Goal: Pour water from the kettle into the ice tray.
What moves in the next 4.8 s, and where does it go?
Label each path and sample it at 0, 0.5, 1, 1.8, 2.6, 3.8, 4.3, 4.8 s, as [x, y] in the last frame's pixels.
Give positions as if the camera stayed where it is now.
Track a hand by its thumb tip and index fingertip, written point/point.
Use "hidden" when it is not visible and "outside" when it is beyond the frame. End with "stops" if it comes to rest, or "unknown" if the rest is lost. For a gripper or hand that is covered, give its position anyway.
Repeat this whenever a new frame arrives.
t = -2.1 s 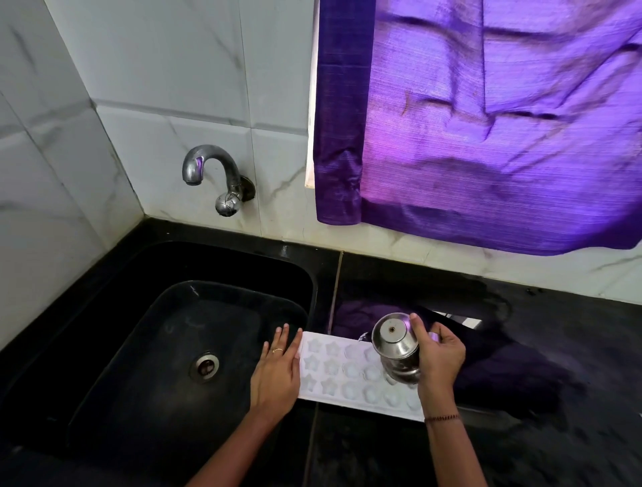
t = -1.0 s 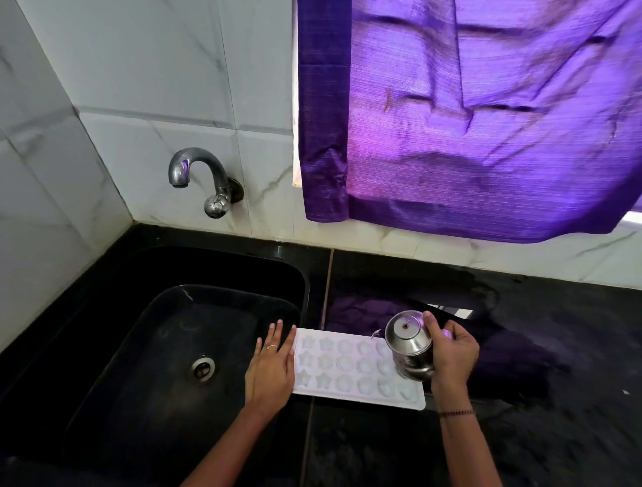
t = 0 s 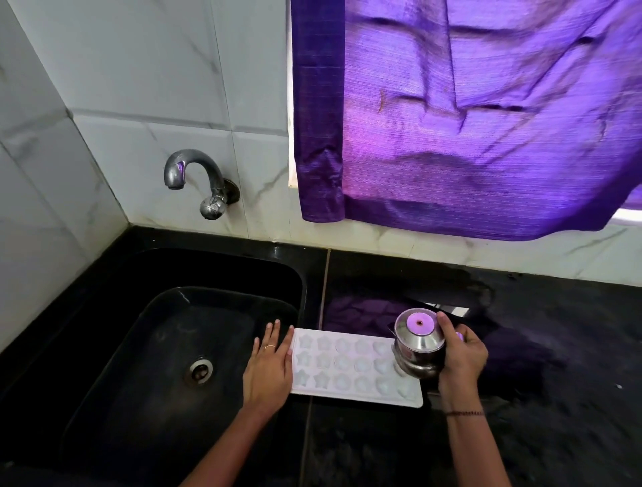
small steel kettle with pink lid top: [419, 342] [430, 347] [427, 348] [439, 350] [441, 355] [451, 370] stops
right hand: [438, 314]/[457, 342] [443, 317]/[465, 347] [439, 318]/[459, 348] [456, 324]/[475, 354] [456, 327]/[473, 356] [465, 343]/[487, 374] [460, 343]/[481, 374] [463, 345]/[487, 379]

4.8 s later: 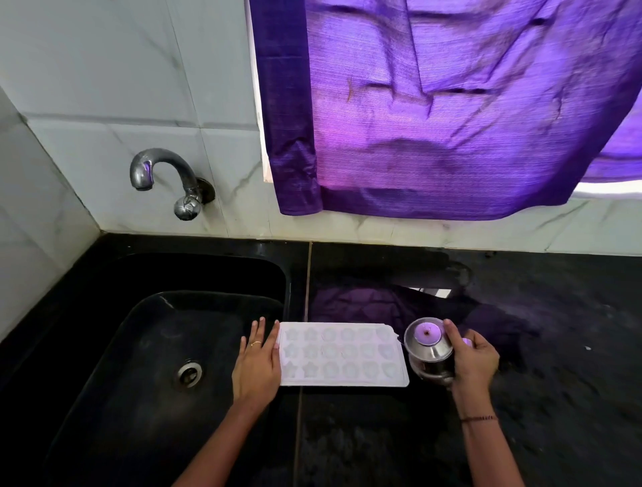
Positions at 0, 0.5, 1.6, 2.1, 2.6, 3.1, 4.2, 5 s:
small steel kettle with pink lid top: [430, 349] [417, 342] [408, 337] [393, 337] [394, 337] [390, 334] [371, 340] [361, 336]
right hand: [443, 323]/[466, 353] [426, 313]/[448, 341] [422, 307]/[447, 336] [402, 307]/[425, 334] [403, 308]/[423, 335] [403, 304]/[424, 334] [375, 311]/[400, 338] [368, 305]/[390, 331]

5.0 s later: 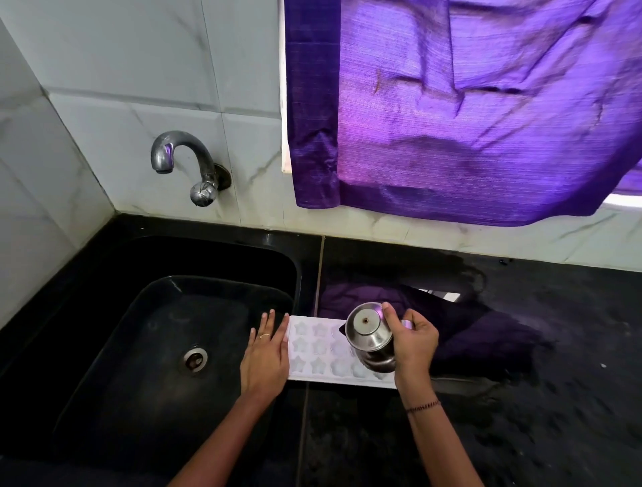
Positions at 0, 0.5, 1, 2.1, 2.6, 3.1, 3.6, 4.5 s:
small steel kettle with pink lid top: [373, 336] [364, 332] [364, 330] [342, 326] [343, 326] [337, 340] [332, 344] [353, 348]
right hand: [382, 305]/[404, 334] [370, 301]/[391, 329] [373, 300]/[394, 327] [348, 295]/[368, 322] [351, 295]/[369, 321] [346, 308]/[371, 336] [337, 315]/[362, 341] [362, 317]/[386, 344]

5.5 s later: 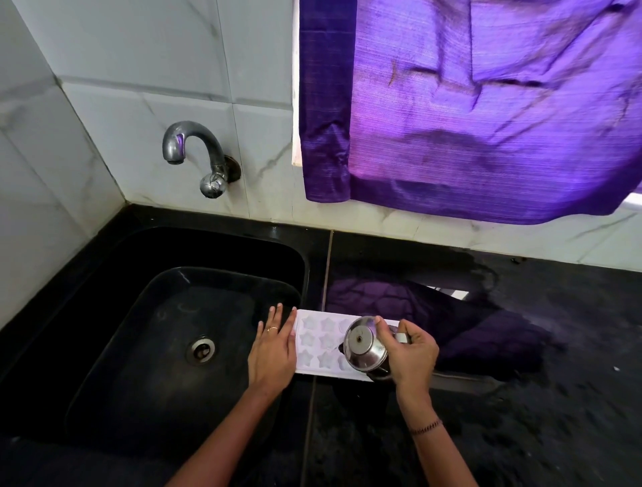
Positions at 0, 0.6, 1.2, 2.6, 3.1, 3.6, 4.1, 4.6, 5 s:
small steel kettle with pink lid top: [369, 348] [380, 349] [390, 351] [421, 358] [412, 369] [414, 378] [410, 372] [420, 372] [440, 380]
right hand: [377, 319]/[400, 349] [390, 321]/[415, 352] [398, 323]/[419, 354] [442, 329]/[467, 367] [439, 342]/[455, 381] [434, 351]/[451, 393] [427, 344]/[446, 385] [439, 342]/[459, 385] [465, 352]/[486, 396]

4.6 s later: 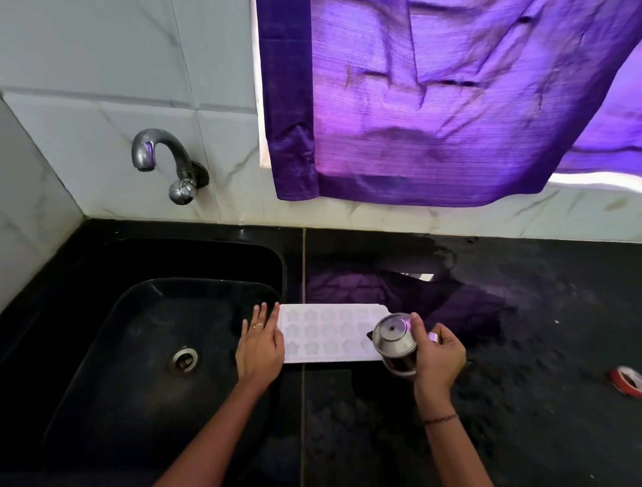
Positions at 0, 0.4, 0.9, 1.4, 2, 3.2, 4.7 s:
small steel kettle with pink lid top: [398, 343] [416, 348] [418, 343] [415, 342] [428, 348] [428, 344] [327, 261]
left hand: [274, 327]/[272, 300] [274, 327]/[272, 301] [274, 328]/[272, 301] [274, 327]/[272, 300] [274, 327]/[273, 301] [273, 316]/[269, 291] [321, 252]/[317, 248]
right hand: [412, 315]/[432, 349] [434, 321]/[455, 355] [433, 314]/[447, 345] [428, 314]/[444, 347] [445, 322]/[464, 359] [446, 317]/[462, 353] [339, 243]/[335, 238]

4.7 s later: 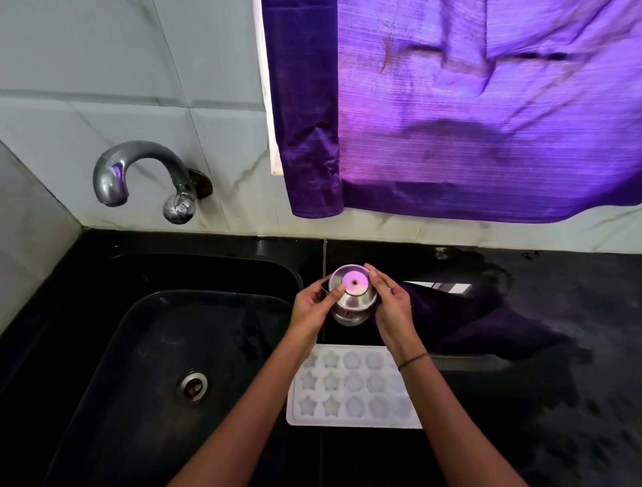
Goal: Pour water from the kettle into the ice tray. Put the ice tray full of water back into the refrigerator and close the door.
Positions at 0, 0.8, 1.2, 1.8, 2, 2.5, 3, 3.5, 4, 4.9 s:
white ice tray: [361, 386] [361, 386] [361, 386] [365, 385] [362, 386] [299, 395] [196, 477] outside outside hidden
left hand: [346, 287]/[341, 277] [325, 302]/[314, 284] [305, 348]/[292, 328] [287, 387]/[287, 377] [285, 394]/[286, 386] [213, 430]/[214, 415] outside outside unknown
right hand: [367, 274]/[363, 267] [367, 289]/[379, 276] [386, 352]/[402, 336] [436, 388]/[432, 384] [432, 389]/[429, 386] [374, 376]/[372, 372] [284, 398]/[282, 390] outside outside unknown

